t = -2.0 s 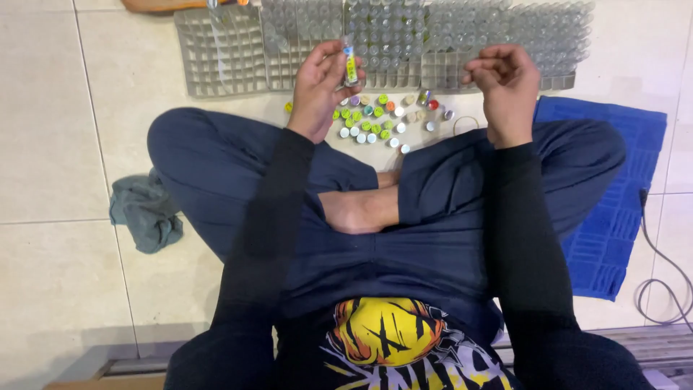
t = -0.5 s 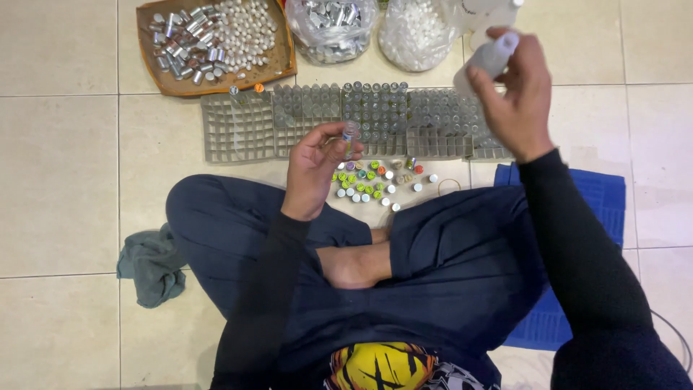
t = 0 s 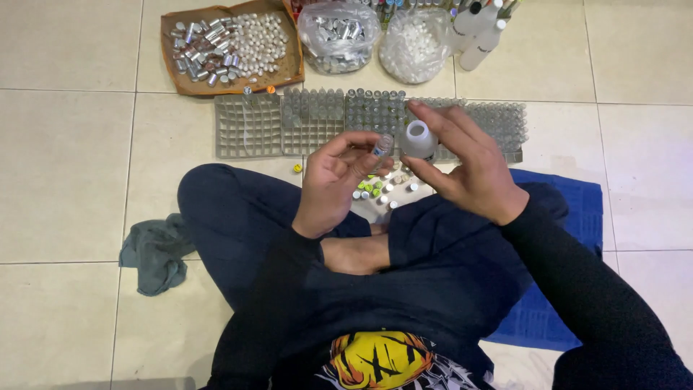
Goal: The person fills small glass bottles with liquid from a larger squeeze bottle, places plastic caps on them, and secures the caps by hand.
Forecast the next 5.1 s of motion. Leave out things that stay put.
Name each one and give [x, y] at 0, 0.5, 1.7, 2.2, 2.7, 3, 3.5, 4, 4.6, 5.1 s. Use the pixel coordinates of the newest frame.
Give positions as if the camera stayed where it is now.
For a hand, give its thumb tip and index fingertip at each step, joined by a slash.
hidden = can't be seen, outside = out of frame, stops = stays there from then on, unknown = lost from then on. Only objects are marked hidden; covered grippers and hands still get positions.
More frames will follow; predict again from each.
small glass vial with yellow and blue label: [380, 149] [398, 154] [412, 152] [417, 151] [420, 150] [423, 150] [425, 149] [343, 126] [335, 133] [334, 136]
translucent white squeeze bottle: [418, 141] [436, 139] [475, 124] [482, 124] [485, 124] [487, 124] [464, 135] [455, 60] [447, 80] hidden
left hand: [375, 157]/[378, 138] [393, 162]/[396, 141] [410, 160]/[415, 139] [412, 159]/[418, 140] [416, 159]/[421, 139] [417, 158]/[424, 139] [417, 158]/[424, 137] [342, 128]/[346, 121] [336, 136]/[339, 126] [337, 138]/[337, 129]
right hand: [405, 158]/[410, 106] [421, 154]/[415, 108] [452, 147]/[434, 104] [456, 148]/[437, 104] [459, 147]/[442, 105] [463, 149]/[445, 104] [450, 156]/[445, 105] [447, 68]/[460, 46] [440, 82]/[455, 66] [424, 55]/[427, 56]

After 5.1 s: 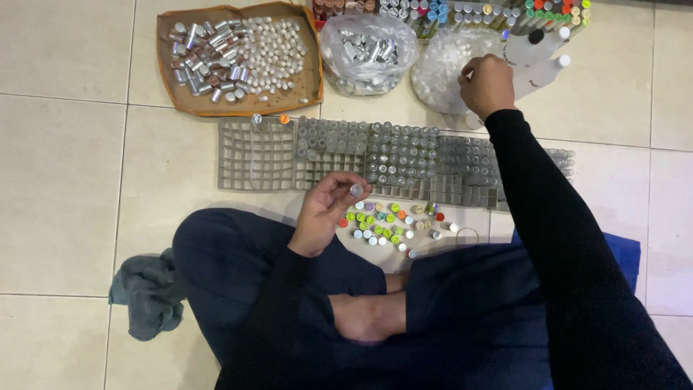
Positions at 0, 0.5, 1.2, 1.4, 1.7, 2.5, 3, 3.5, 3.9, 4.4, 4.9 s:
small glass vial with yellow and blue label: [356, 192] [362, 191] [404, 247] [408, 267] [417, 287] [431, 354] [431, 306] [447, 293] [449, 311] [429, 288] [399, 254]
white plastic roller plug: hidden [465, 91] [421, 267] [426, 296] [438, 327] [454, 382] [456, 317] [458, 278] [466, 283] [438, 267] [406, 238]
left hand: [360, 194]/[361, 183] [363, 193]/[367, 184] [387, 250]/[403, 237] [394, 268]/[416, 256] [401, 289]/[434, 282] [427, 337]/[450, 337] [419, 301]/[445, 288] [455, 312]/[443, 295] [440, 319]/[455, 296] [430, 285]/[433, 269] [402, 249]/[403, 239]
right hand: [462, 77]/[466, 79] [461, 89]/[472, 90] [417, 267]/[428, 260] [427, 292]/[434, 292] [446, 327]/[446, 331] [455, 384]/outside [443, 322]/[455, 309] [462, 279]/[453, 267] [468, 280]/[466, 270] [437, 258]/[432, 253] [404, 229]/[402, 230]

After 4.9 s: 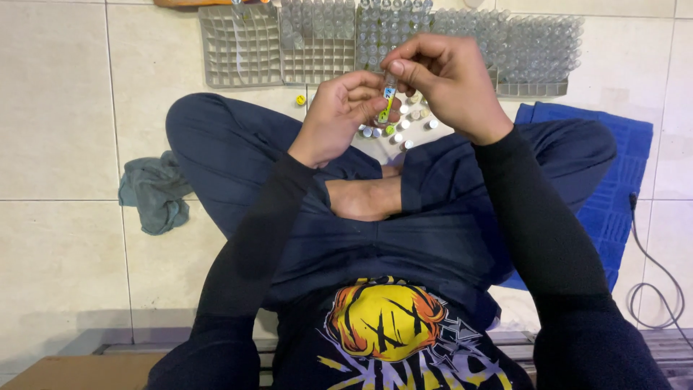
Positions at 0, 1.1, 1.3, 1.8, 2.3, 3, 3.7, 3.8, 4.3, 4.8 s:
small glass vial with yellow and blue label: [387, 102] [337, 80] [330, 76] [308, 65] [294, 57] [282, 59] [285, 55] [291, 58] [301, 64] [310, 70]
white plastic roller plug: [391, 76] [335, 63] [328, 59] [303, 48] [292, 45] [287, 42] [282, 39] [289, 41] [300, 48] [311, 56]
silver cap with purple label: [363, 96] [363, 96] [363, 96] [363, 96] [363, 96] [344, 92] [316, 84] [325, 83] [356, 78] [372, 70]
left hand: [390, 99]/[391, 91] [337, 81]/[344, 67] [330, 77]/[335, 64] [309, 66]/[310, 49] [294, 57]/[295, 42] [279, 55]/[280, 45] [285, 57]/[287, 43] [290, 59]/[292, 44] [300, 67]/[302, 50] [308, 74]/[311, 57]
right hand: [388, 64]/[387, 68] [456, 77]/[457, 70] [430, 87]/[429, 86] [381, 94]/[375, 96] [369, 97]/[363, 98] [333, 97]/[338, 98] [331, 92]/[323, 81] [341, 90]/[331, 78] [379, 96]/[377, 79] [387, 95]/[398, 74]

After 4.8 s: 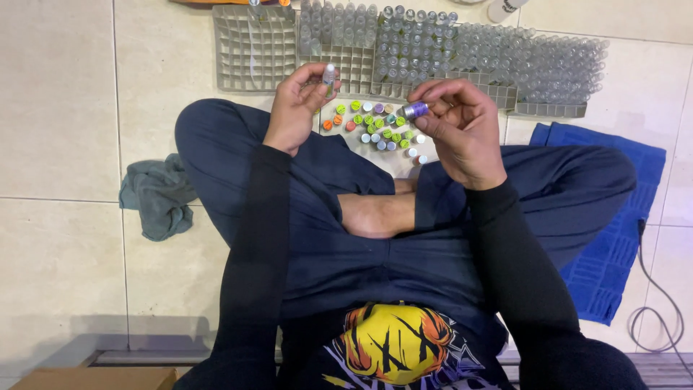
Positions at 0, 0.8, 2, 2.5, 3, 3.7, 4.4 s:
small glass vial with yellow and blue label: [328, 82] [315, 76] [316, 73] [319, 76] [321, 75] [353, 102] [397, 151]
white plastic roller plug: [330, 68] [313, 60] [316, 58] [319, 60] [323, 61] [362, 90] hidden
silver cap with purple label: [415, 109] [361, 106] [365, 106] [377, 109] stops
silver cap with red label: [365, 138] [365, 138] [365, 138] [365, 138] [365, 138] [392, 122] [421, 138]
left hand: [326, 86]/[330, 69] [317, 79]/[316, 61] [318, 79]/[316, 59] [318, 81]/[320, 63] [322, 80]/[325, 65] [347, 106]/[362, 92] [392, 158]/[403, 141]
right hand: [414, 121]/[428, 101] [360, 112]/[359, 100] [368, 107]/[364, 104] [375, 122]/[367, 120] [387, 138]/[385, 126] [397, 126]/[396, 110] [430, 140]/[428, 120]

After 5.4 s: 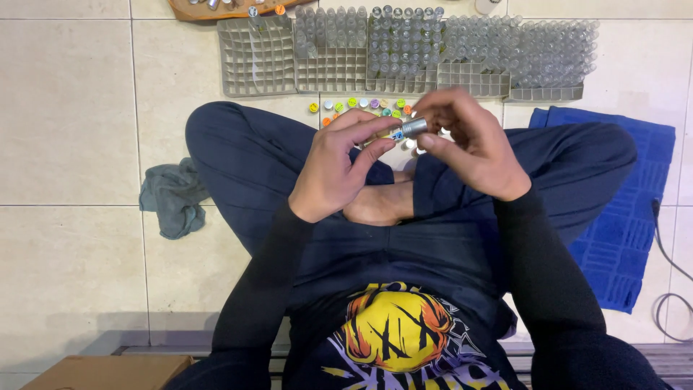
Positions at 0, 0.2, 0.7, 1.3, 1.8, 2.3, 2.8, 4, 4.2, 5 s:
small glass vial with yellow and blue label: [396, 134] [400, 136] [396, 133] [347, 114] [253, 8] [267, 15] stops
silver cap with red label: [415, 127] [415, 131] [415, 125] [365, 108] outside [270, 0] hidden [267, 5] stops
left hand: [393, 139]/[402, 118] [396, 140]/[405, 119] [390, 133]/[403, 116] [348, 121]/[349, 96] [202, 37]/[200, 25] [213, 45]/[216, 35] [221, 46]/[223, 38] [360, 80]/[370, 89] [384, 94]/[386, 101] [368, 99]/[367, 82]
right hand: [420, 138]/[413, 106] [430, 114]/[425, 140] [434, 114]/[411, 121] [358, 92]/[356, 102] outside outside [268, 11]/[265, 7] [439, 140]/[437, 130] [421, 153]/[427, 142] [466, 89]/[465, 84]

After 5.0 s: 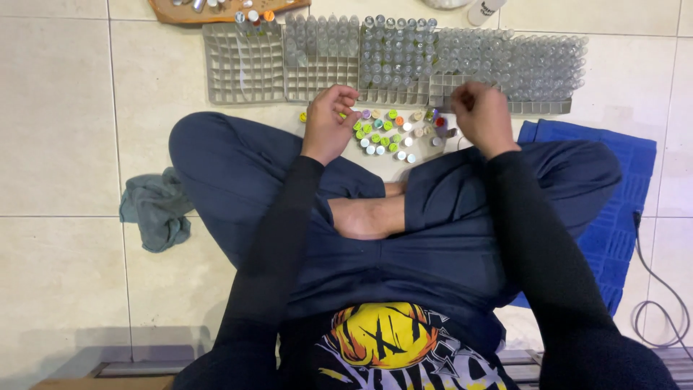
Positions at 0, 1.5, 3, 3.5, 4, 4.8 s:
translucent white squeeze bottle: [485, 10] [485, 10] outside [513, 108] [527, 160] [574, 143]
small glass vial with yellow and blue label: hidden [397, 106] [368, 91] [429, 142] [450, 177] [466, 173]
left hand: [357, 115]/[356, 98] [389, 101]/[393, 86] [373, 99]/[378, 80] [431, 165]/[431, 127] [450, 204]/[455, 160] [464, 197]/[467, 161]
right hand: [455, 105]/[454, 100] [396, 125]/[413, 107] outside [479, 132]/[495, 54] [486, 170]/[477, 107] [523, 167]/[486, 111]

